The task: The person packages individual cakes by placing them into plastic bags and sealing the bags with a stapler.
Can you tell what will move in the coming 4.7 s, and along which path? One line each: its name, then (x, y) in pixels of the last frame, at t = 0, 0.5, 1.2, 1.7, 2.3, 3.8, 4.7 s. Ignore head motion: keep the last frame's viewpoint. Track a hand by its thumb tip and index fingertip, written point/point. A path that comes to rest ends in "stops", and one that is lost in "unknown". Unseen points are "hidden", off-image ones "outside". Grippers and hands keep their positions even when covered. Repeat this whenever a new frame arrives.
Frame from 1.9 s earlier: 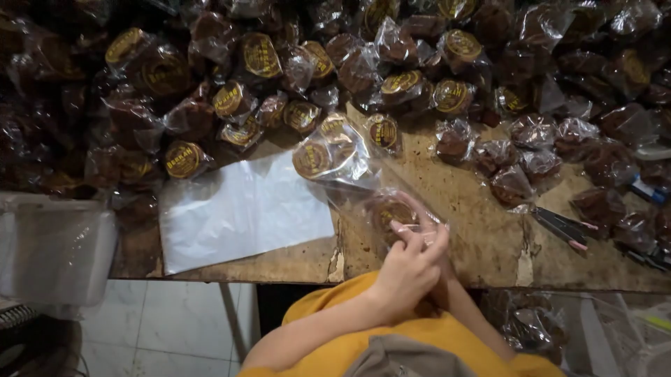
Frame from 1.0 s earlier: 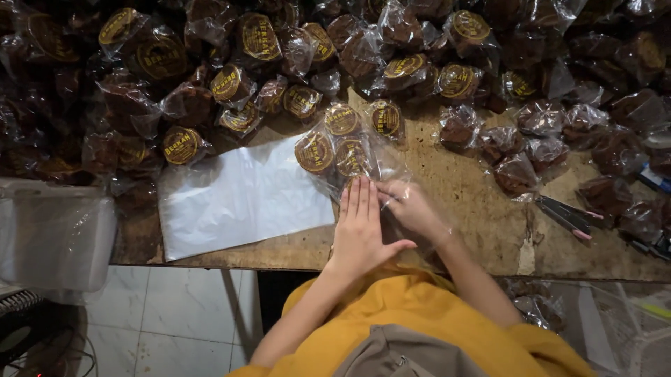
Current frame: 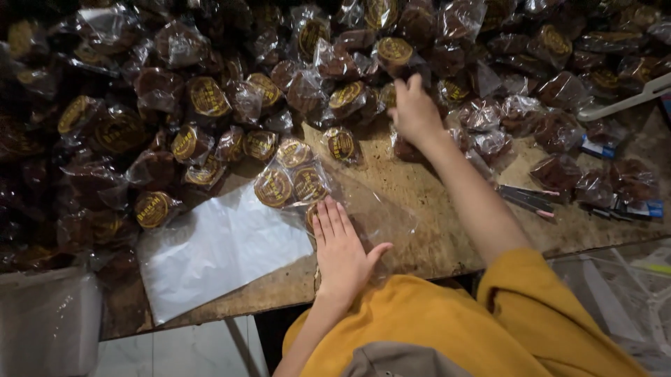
wrapped cake with gold label: (319, 218) (319, 218) (319, 218) (319, 218) (324, 213) hidden (332, 211)
wrapped cake with gold label: (392, 96) (414, 158) (447, 256) (369, 224) (364, 199) hidden (328, 179)
left hand: (392, 244)/(336, 203) (407, 262)/(406, 259) (391, 242)/(399, 227) (397, 262)/(413, 241) (393, 245)/(381, 203) (376, 201)/(366, 171) (371, 255)/(329, 205)
right hand: (390, 114)/(397, 84) (353, 107)/(346, 98) (453, 257)/(422, 243) (375, 221)/(372, 211) (378, 228)/(379, 208) (370, 213)/(367, 213) (357, 241)/(352, 230)

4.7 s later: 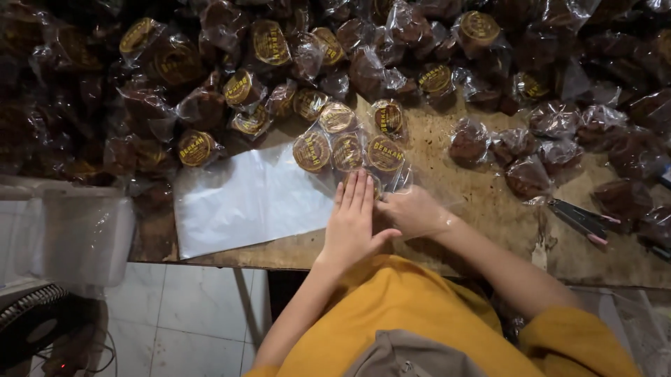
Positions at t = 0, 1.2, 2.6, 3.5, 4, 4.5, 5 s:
clear plastic bag: (367, 170) (363, 169) (418, 112) (403, 126) (408, 144) (422, 156) (419, 191)
wrapped cake with gold label: (367, 186) (348, 177) hidden hidden hidden hidden hidden
left hand: (404, 239)/(370, 179) (395, 230)/(368, 178) (406, 166)/(385, 110) (397, 96)/(386, 91) (416, 139)/(410, 118) (414, 145)/(411, 123) (414, 208)/(401, 210)
right hand: (386, 222)/(384, 211) (428, 230)/(412, 205) (467, 121)/(463, 125) (416, 103)/(422, 105) (446, 120)/(423, 94) (428, 140)/(455, 125) (431, 209)/(432, 201)

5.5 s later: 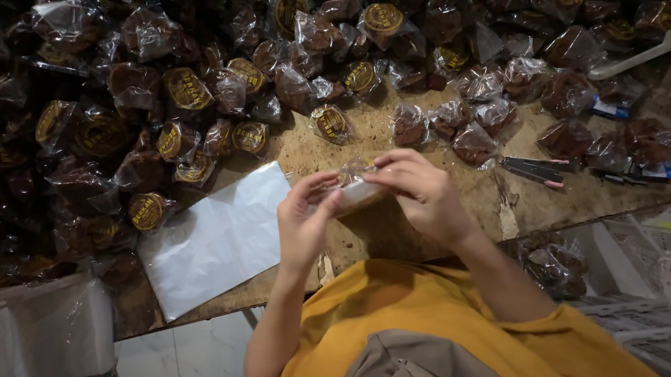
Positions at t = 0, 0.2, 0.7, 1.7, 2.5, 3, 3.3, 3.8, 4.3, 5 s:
clear plastic bag: (354, 188) (353, 186) (363, 169) (361, 190) (363, 188) (439, 218) (557, 314) hidden hidden hidden
black and pink stapler: (533, 171) (533, 171) (494, 178) (415, 193) (447, 208) (493, 167) stops
clear plastic bag: hidden hidden hidden hidden hidden hidden hidden hidden (219, 244) (53, 230)
wrapped cake with gold label: (382, 20) (382, 20) (382, 20) (382, 20) (382, 20) (382, 20) (382, 20) (375, 28) (460, 182) (298, 92)
left hand: (343, 193)/(336, 172) (327, 181)/(313, 150) (343, 194)/(339, 187) (378, 218)/(369, 206) (371, 208)/(330, 183) (430, 270)/(404, 204) (342, 222)/(324, 201) (299, 219)/(277, 202) (250, 225)/(247, 194) (142, 214)/(51, 237)
right hand: (379, 181)/(366, 182) (366, 190)/(368, 185) (477, 158)/(480, 133) (383, 190)/(390, 202) (475, 238)/(422, 198) (465, 227)/(463, 179) (577, 311)/(599, 308) (373, 9)/(396, 3) (459, 176)/(495, 158) (291, 103)/(292, 84)

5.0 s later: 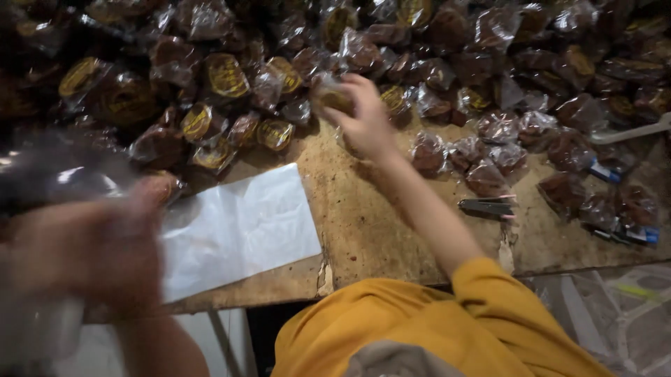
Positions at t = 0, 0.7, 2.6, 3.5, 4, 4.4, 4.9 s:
clear plastic bag: (68, 188) (272, 168) (270, 167) (248, 178) (260, 179) (254, 191) (314, 192)
wrapped cake with gold label: (333, 99) (407, 79) hidden hidden hidden hidden hidden
wrapped cake with gold label: hidden hidden hidden (428, 61) (410, 69) (389, 197) (379, 229)
left hand: (160, 189)/(64, 195) (346, 211)/(347, 205) (340, 215)/(340, 205) (305, 213)/(306, 213) (326, 217)/(328, 218) (320, 240)/(322, 233) (372, 242)/(388, 221)
right hand: (325, 108)/(327, 91) (407, 81)/(421, 76) unknown

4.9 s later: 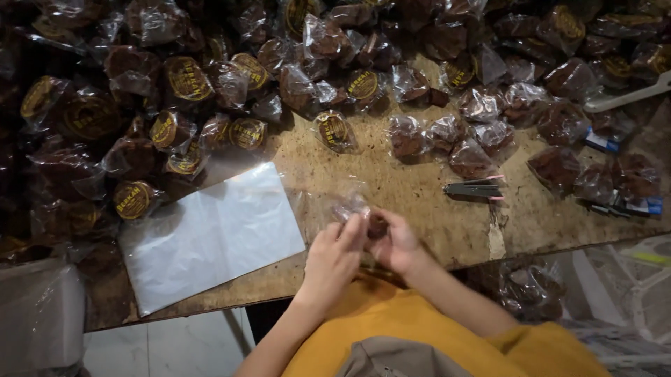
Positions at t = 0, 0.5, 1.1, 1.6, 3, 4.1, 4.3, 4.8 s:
clear plastic bag: (288, 194) (302, 157) (312, 167) (302, 169) (321, 166) (309, 173) (312, 173) (313, 166)
wrapped cake with gold label: (367, 222) (323, 195) (322, 206) (316, 204) (320, 202) hidden hidden hidden
wrapped cake with gold label: (458, 72) (458, 72) (450, 77) (412, 134) (421, 176) (394, 237) (380, 219) (354, 189)
left hand: (351, 240)/(365, 217) (336, 220)/(334, 190) (343, 230)/(342, 199) (338, 212)/(345, 192) (362, 218)/(368, 192) (365, 215)/(369, 188) (370, 214)/(373, 186) (367, 212)/(345, 165)
right hand: (373, 214)/(358, 213) (337, 211)/(332, 184) (445, 84)/(456, 57) (387, 127)/(406, 113) (415, 185)/(430, 152) (389, 233)/(378, 217) (381, 192)/(372, 186) (353, 197)/(378, 174)

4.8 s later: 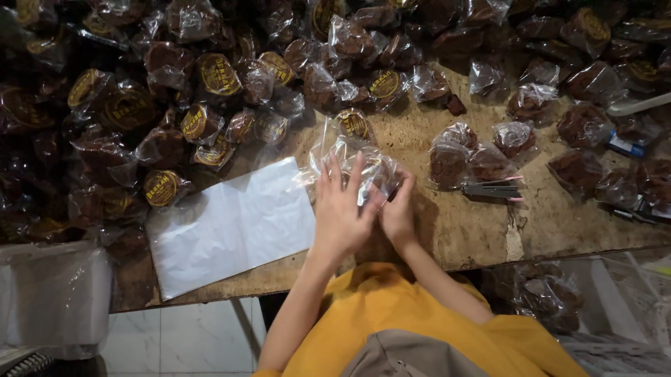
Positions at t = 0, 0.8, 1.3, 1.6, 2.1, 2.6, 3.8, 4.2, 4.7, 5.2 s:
clear plastic bag: (335, 157) (332, 148) (331, 150) (327, 158) (330, 158) (324, 155) (360, 188) (359, 183) (362, 191) (361, 175)
wrapped cake with gold label: (372, 183) (344, 151) (344, 150) (344, 150) (343, 151) (339, 153) hidden hidden hidden hidden
wrapped cake with gold label: (352, 125) (352, 125) (351, 97) (376, 124) (420, 175) hidden (356, 183) (358, 180) (355, 178) (353, 175)
left hand: (388, 202)/(368, 155) (404, 198)/(373, 152) (402, 209)/(374, 160) (384, 210)/(371, 169) (366, 194)/(368, 166) (380, 185)/(379, 164) (348, 135)/(348, 123) (342, 134)/(332, 108) (348, 176)/(338, 144) (342, 175)/(337, 137)
right hand: (373, 190)/(398, 168) (388, 175)/(380, 173) (333, 118)/(348, 85) (318, 106)/(309, 95) (416, 192)/(397, 164) (357, 183)/(352, 177) (364, 182)/(358, 165) (358, 170)/(353, 159) (342, 198)/(348, 192) (342, 187)/(349, 153)

